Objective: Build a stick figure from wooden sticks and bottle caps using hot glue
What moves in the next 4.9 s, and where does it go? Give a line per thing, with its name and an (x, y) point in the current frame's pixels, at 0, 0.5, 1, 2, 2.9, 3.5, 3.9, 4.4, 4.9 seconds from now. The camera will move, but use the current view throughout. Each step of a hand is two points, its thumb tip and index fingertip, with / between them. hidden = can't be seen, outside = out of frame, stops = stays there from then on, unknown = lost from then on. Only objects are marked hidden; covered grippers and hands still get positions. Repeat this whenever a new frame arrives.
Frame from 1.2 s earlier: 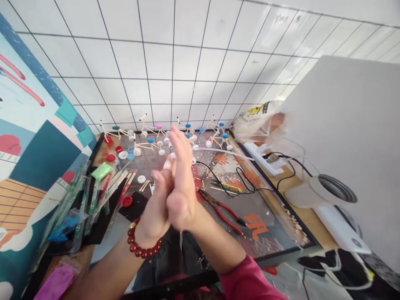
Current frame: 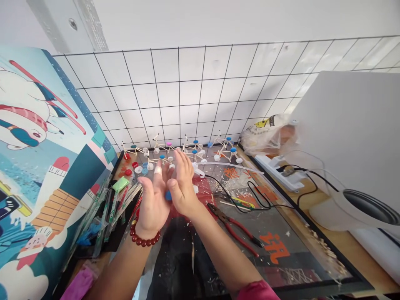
blue clay lump: (169, 195) (165, 196) (171, 195) hidden (166, 195) (176, 177) (177, 179) (179, 183) (176, 184)
left hand: (138, 172)/(166, 159) (130, 172)/(160, 156) (144, 172)/(170, 161) (141, 168)/(170, 158) (154, 167)/(175, 168) (175, 177)/(174, 180) (174, 177)/(175, 185) (175, 180)/(176, 191) (172, 182)/(172, 188)
right hand: (168, 184)/(174, 150) (164, 184)/(171, 153) (174, 180)/(176, 151) (156, 190)/(172, 153) (165, 203)/(157, 184) (174, 184)/(167, 172) (175, 182)/(170, 176) (175, 184)/(170, 182) (171, 193)/(167, 183)

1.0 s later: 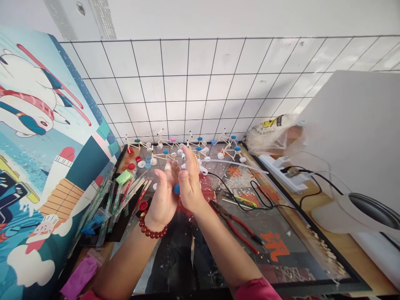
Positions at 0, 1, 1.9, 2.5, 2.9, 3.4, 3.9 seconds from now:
blue clay lump: (177, 189) hidden (172, 189) (183, 172) (184, 174) (186, 178) (184, 179)
left hand: (151, 165)/(176, 156) (148, 161)/(176, 153) (160, 161)/(181, 163) (182, 172)/(180, 175) (182, 172)/(181, 180) (182, 175)/(183, 185) (180, 177)/(178, 182)
right hand: (181, 175)/(183, 146) (163, 184)/(180, 147) (171, 197)/(164, 178) (180, 178)/(174, 167) (181, 177)/(177, 171) (182, 179)/(177, 176) (179, 187)/(175, 177)

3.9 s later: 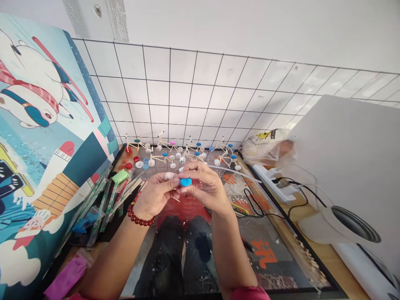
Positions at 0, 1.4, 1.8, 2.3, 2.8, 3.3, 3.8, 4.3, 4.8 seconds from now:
blue clay lump: (186, 182) (182, 178) (183, 180) (186, 183) (185, 184) (184, 176) (177, 176) (182, 178) (181, 178)
left hand: (182, 179)/(179, 185) (178, 176)/(178, 173) (180, 184)/(178, 178) (182, 188)/(179, 178) (181, 187)/(181, 183) (177, 171)/(182, 176) (184, 179)/(182, 177) (179, 186)/(179, 174) (177, 181)/(174, 176)
right hand: (180, 189)/(178, 179) (179, 183)/(178, 173) (180, 187)/(178, 176) (183, 190)/(181, 177) (181, 192)/(180, 178) (183, 179)/(179, 171) (182, 180)/(174, 174) (180, 187)/(179, 173) (182, 180)/(178, 174)

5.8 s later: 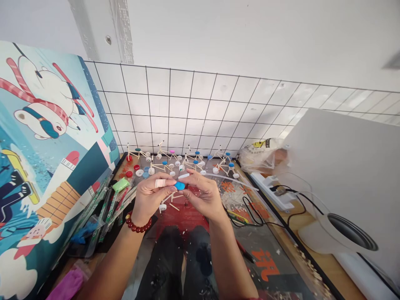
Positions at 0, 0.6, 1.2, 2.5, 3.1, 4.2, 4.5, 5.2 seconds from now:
left hand: (176, 188)/(175, 184) (173, 183)/(173, 179) (178, 185)/(177, 175) (179, 187)/(181, 187) (176, 188)/(177, 181) (175, 187)/(176, 184) (175, 188)/(177, 186) (178, 187)/(178, 180)

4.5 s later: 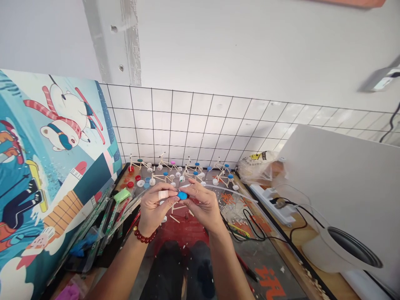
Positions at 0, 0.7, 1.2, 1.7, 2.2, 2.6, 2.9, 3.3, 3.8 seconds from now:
blue clay lump: (182, 195) (182, 193) (183, 193) (188, 187) (188, 188) (187, 191) (180, 195) (180, 197) (186, 197)
left hand: (177, 197)/(179, 195) (179, 197)/(179, 190) (178, 194)/(178, 188) (185, 202)/(185, 183) (181, 200)/(185, 183) (176, 189)/(184, 187) (184, 196)/(184, 195) (185, 198)/(184, 198) (176, 190)/(185, 193)
right hand: (180, 199)/(177, 190) (184, 195)/(179, 188) (182, 195)/(178, 188) (186, 190)/(185, 182) (185, 191)/(183, 184) (184, 193)/(183, 186) (183, 197)/(177, 189) (181, 200)/(176, 192) (183, 203)/(181, 193)

